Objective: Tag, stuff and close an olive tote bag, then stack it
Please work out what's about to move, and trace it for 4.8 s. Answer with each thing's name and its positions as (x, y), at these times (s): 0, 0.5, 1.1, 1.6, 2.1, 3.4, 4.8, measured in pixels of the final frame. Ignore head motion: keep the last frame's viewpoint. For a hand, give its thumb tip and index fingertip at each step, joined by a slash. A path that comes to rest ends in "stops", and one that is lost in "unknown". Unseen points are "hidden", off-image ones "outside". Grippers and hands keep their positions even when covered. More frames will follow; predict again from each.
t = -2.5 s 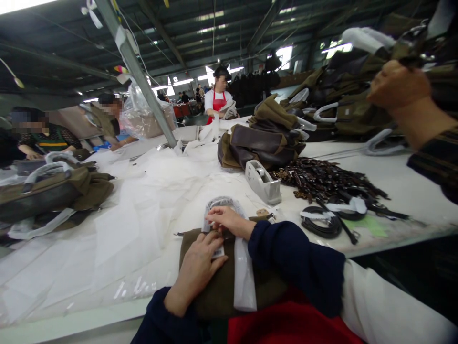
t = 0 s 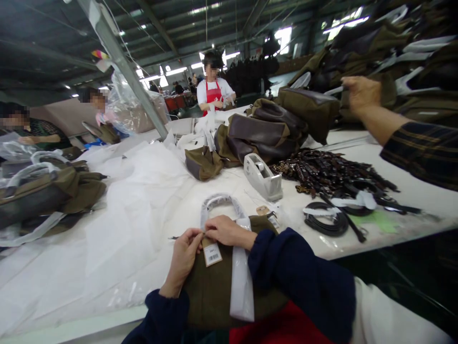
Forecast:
olive tote bag: (225, 279) (225, 279) (225, 279) (230, 277) (230, 287) (208, 278) (239, 249)
brown hang tag with barcode: (211, 251) (212, 253) (212, 249) (212, 249) (206, 263) (213, 258) hidden
left hand: (205, 234)/(204, 236) (207, 235)/(208, 238) (192, 236)/(188, 229) (185, 247)/(167, 240) (170, 262)/(161, 253) (152, 250)/(176, 229) (231, 242)/(237, 238)
right hand: (209, 234)/(210, 238) (210, 234)/(211, 238) (230, 218)/(226, 214) (278, 254)/(272, 233) (274, 237)/(265, 215) (235, 203)/(248, 205) unknown

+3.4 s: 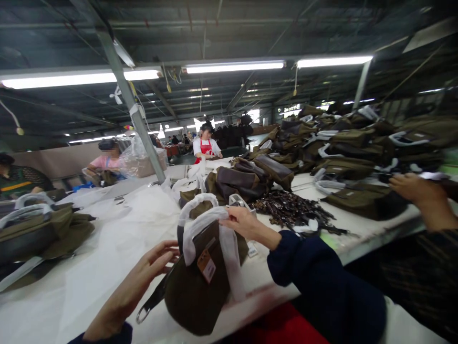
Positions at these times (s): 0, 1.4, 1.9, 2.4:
olive tote bag: (204, 275) (226, 254) (231, 261) (234, 254)
left hand: (172, 250)/(183, 242) (220, 249)/(223, 248) (229, 259)/(229, 248) (219, 258)/(222, 260)

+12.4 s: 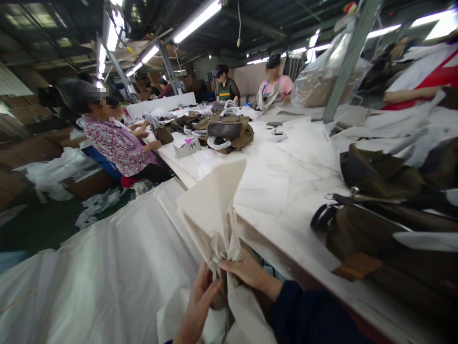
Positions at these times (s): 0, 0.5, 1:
off-white stuffing paper sheet: (222, 248) (269, 227) (286, 235)
right hand: (219, 266)/(217, 263) (264, 239)/(253, 235) (282, 239)/(270, 236)

